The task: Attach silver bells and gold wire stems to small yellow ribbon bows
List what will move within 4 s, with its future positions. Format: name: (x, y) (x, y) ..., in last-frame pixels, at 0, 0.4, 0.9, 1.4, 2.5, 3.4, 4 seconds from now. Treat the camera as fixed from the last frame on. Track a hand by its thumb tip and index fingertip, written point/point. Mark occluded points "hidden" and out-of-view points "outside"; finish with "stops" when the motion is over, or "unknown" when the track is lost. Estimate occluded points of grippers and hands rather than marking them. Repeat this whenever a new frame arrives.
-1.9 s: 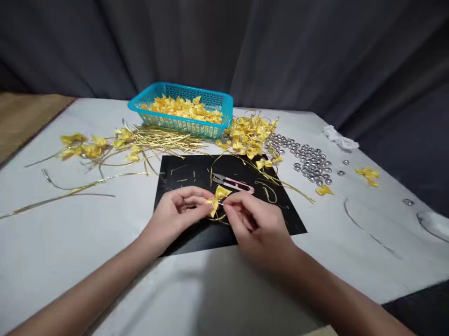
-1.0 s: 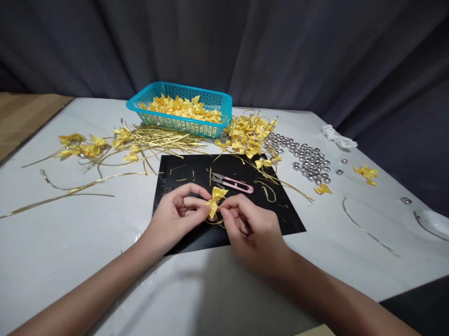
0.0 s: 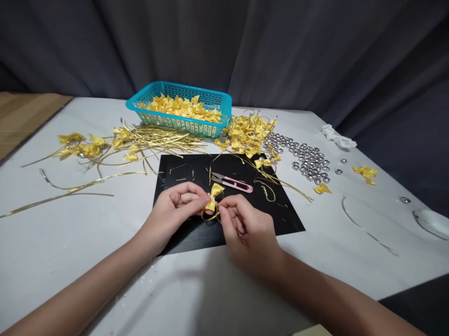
yellow ribbon bow with silver bell: (213, 197) (213, 199) (215, 199) (213, 201) (215, 209) (215, 205) (215, 204)
gold wire stem: (210, 218) (211, 219) (213, 222) (210, 222) (212, 232) (211, 224) (213, 225)
left hand: (213, 198)/(206, 201) (214, 198)/(205, 195) (214, 202)/(210, 203) (213, 200)/(193, 199) (214, 210)/(184, 210) (213, 208)/(185, 208) (214, 208)/(188, 209)

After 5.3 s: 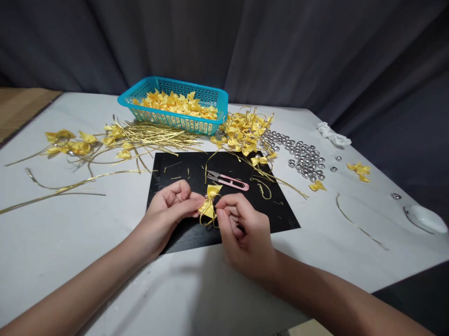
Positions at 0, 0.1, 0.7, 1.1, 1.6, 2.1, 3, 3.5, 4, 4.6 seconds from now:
yellow ribbon bow with silver bell: (210, 201) (212, 200) (214, 198) (214, 197) (207, 190) (209, 192) (212, 200) (209, 195) (211, 203) (212, 204)
gold wire stem: (207, 223) (209, 224) (217, 219) (217, 219) (212, 222) (233, 211) (209, 219) (209, 216) (209, 220) (210, 221)
left hand: (206, 198)/(183, 204) (210, 201)/(197, 203) (211, 205)/(206, 203) (214, 208)/(209, 201) (206, 196)/(203, 188) (210, 201)/(200, 201) (207, 199)/(200, 198) (206, 196)/(199, 194) (207, 202)/(198, 203) (210, 200)/(199, 202)
right hand: (220, 213)/(218, 215) (221, 213)/(219, 213) (222, 211)/(220, 211) (222, 210)/(219, 208) (224, 206)/(215, 202) (282, 195)/(269, 206) (227, 209)/(220, 220) (226, 205)/(217, 211) (220, 214)/(222, 225) (222, 217)/(223, 229)

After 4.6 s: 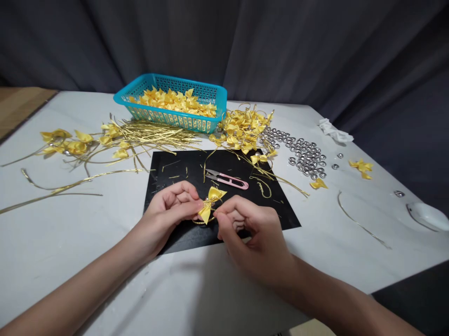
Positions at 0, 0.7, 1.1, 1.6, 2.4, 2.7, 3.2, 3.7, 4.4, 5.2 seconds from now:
gold wire stem: (208, 221) (209, 223) (208, 225) (208, 228) (210, 227) (210, 225) (208, 227) (209, 227) (211, 221) (217, 225)
left hand: (207, 200)/(196, 202) (210, 208)/(202, 205) (211, 209)/(202, 208) (211, 212)/(205, 210) (212, 210)/(207, 204) (207, 208)/(206, 203) (203, 213)/(208, 213) (202, 211)/(204, 213) (208, 204)/(208, 205) (216, 213)/(212, 215)
right hand: (220, 217)/(220, 230) (221, 216)/(218, 227) (220, 217)/(217, 228) (220, 216)/(212, 223) (219, 216)/(212, 222) (219, 215)/(213, 217) (214, 218)/(208, 222) (215, 216)/(212, 221) (220, 211)/(211, 217) (222, 213)/(216, 220)

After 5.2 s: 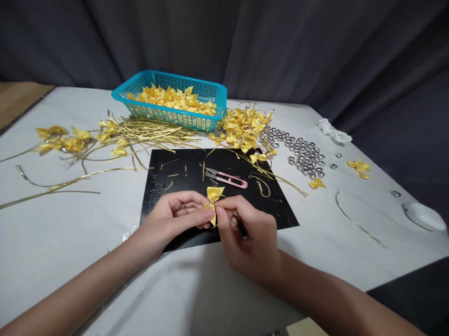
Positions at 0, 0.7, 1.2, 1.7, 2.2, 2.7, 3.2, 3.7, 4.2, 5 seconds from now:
gold wire stem: (216, 224) (216, 216) (213, 220) (213, 223) (212, 224) (212, 226) (211, 226) (209, 226) stops
left hand: (215, 211)/(211, 214) (211, 202)/(210, 205) (207, 202)/(210, 206) (209, 206)/(210, 205) (208, 205)/(209, 206) (209, 206)/(211, 207) (210, 202)/(210, 209) (209, 203)/(207, 211) (208, 200)/(204, 210) (207, 206)/(202, 211)
right hand: (221, 212)/(215, 218) (220, 206)/(223, 215) (222, 214)/(220, 225) (224, 215)/(222, 228) (222, 217)/(220, 228) (221, 217)/(218, 228) (222, 215)/(214, 224) (219, 214)/(213, 221) (220, 218)/(211, 227) (215, 214)/(209, 216)

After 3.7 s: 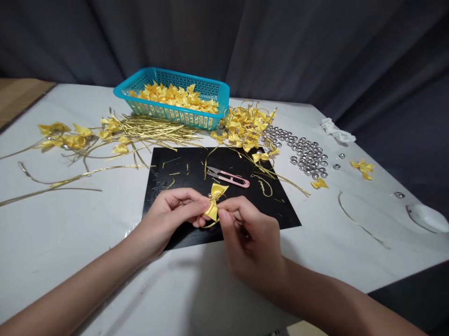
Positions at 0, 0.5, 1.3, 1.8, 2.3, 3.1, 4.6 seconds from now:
gold wire stem: (211, 225) (209, 224) (210, 222) (211, 215) (211, 218) (210, 220) (213, 224)
right hand: (221, 213)/(215, 220) (222, 217)/(214, 226) (217, 213)/(211, 215) (217, 204)/(215, 207) (215, 210)/(211, 210) (213, 211)/(208, 213) (222, 219)/(223, 227)

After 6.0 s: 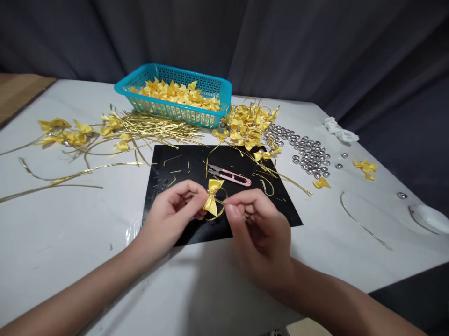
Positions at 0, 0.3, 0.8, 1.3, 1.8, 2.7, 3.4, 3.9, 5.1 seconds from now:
yellow ribbon bow with silver bell: (212, 196) (200, 183) (209, 192) (211, 193) (212, 194) (211, 194) (214, 190) (215, 194) (216, 196)
gold wire stem: (219, 214) (212, 196) (217, 208) (215, 212) (214, 212) (211, 213) (217, 210) (214, 214) (213, 217)
left hand: (210, 194)/(208, 204) (197, 184)/(195, 192) (205, 188)/(205, 200) (206, 190)/(205, 200) (209, 191)/(207, 200) (207, 191)/(205, 201) (211, 193)/(209, 195) (212, 198)/(209, 199) (211, 198)/(211, 198)
right hand: (229, 208)/(226, 211) (235, 200)/(231, 201) (222, 197)/(223, 205) (217, 199)/(219, 206) (220, 203)/(219, 213) (222, 202)/(221, 212) (224, 207)/(222, 216) (224, 201)/(223, 211) (224, 202)/(224, 212)

